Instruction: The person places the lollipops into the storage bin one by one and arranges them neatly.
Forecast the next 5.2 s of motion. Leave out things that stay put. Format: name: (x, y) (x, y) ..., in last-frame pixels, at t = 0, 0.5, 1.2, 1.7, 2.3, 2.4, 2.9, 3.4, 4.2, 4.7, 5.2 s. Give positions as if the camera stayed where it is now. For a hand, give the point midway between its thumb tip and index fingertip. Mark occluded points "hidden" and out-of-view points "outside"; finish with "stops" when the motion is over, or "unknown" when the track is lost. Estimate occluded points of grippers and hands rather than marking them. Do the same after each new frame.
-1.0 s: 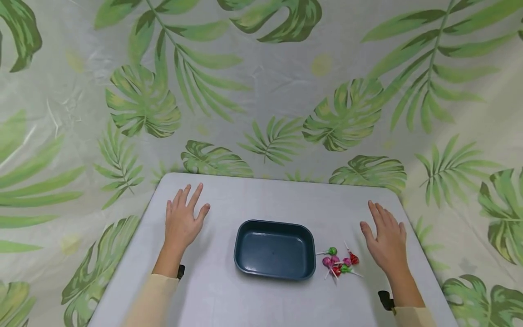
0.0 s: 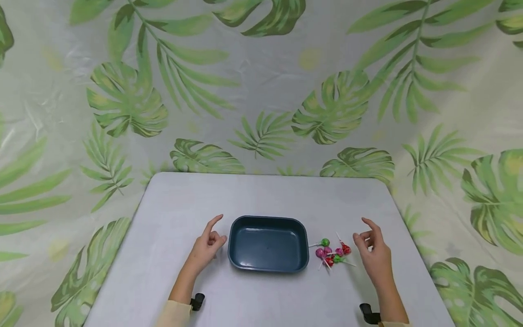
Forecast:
red lollipop: (328, 262) (328, 262) (328, 262) (328, 262) (329, 261) (329, 261) (333, 256) (326, 244) (289, 232) (272, 228) (254, 232)
left hand: (229, 225) (229, 231) (236, 239) (237, 239) (237, 239) (237, 239) (238, 239) (242, 241) stops
right hand: (361, 225) (358, 238) (338, 256) (332, 259) (330, 260) (330, 260) (335, 256) (326, 243) (291, 232) (273, 228) (258, 231)

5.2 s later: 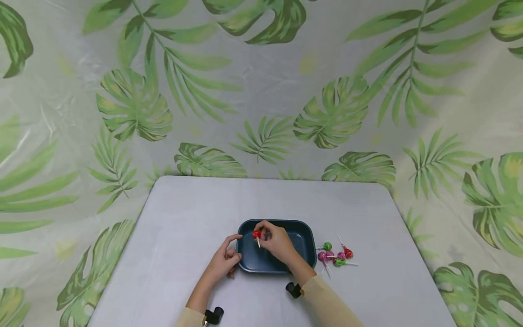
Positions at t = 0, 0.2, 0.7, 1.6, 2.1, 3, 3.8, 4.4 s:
red lollipop: (257, 234) (254, 236) (249, 240) stops
right hand: (260, 234) (257, 236) (253, 240) (252, 243) (260, 234) (292, 226) (328, 235) (328, 248)

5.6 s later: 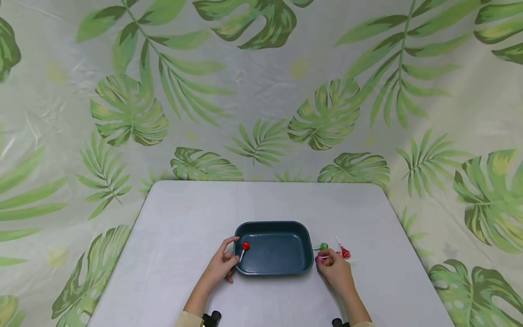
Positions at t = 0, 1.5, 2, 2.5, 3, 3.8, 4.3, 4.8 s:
pink lollipop: (320, 259) (307, 235) (296, 234) (287, 233) (277, 234) (259, 238) (254, 239) (252, 242)
right hand: (321, 257) (308, 233) (296, 233) (288, 232) (279, 232) (261, 236) (256, 237) (254, 241)

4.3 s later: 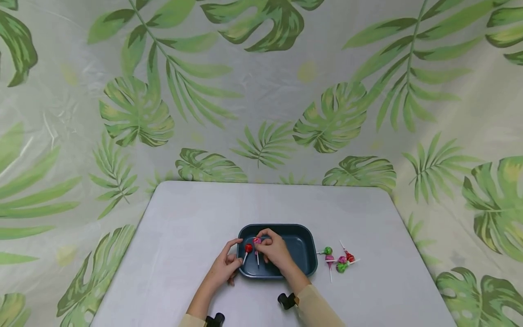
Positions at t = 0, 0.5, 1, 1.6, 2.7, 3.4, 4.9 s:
right hand: (259, 240) (258, 244) (257, 246) (258, 248) (263, 239) (291, 235) (329, 253)

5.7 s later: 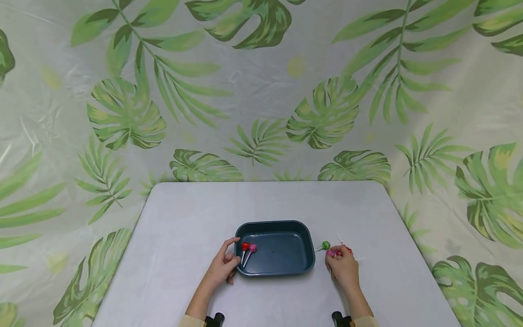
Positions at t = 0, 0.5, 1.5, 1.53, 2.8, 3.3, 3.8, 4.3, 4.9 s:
pink lollipop: (331, 253) (326, 251) (302, 238) (300, 237) (269, 235) (262, 236) (260, 240) (259, 243) (259, 245)
right hand: (332, 252) (328, 250) (302, 236) (301, 236) (271, 234) (264, 235) (262, 239) (262, 243) (262, 244)

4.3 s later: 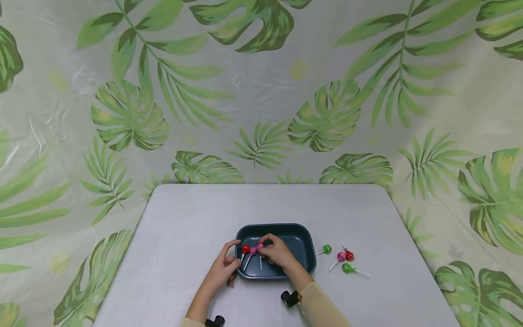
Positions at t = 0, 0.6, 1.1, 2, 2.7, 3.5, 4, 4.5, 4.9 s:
right hand: (263, 246) (263, 247) (263, 245) (278, 230) (307, 224) (329, 233) (328, 239) (327, 243) (328, 245)

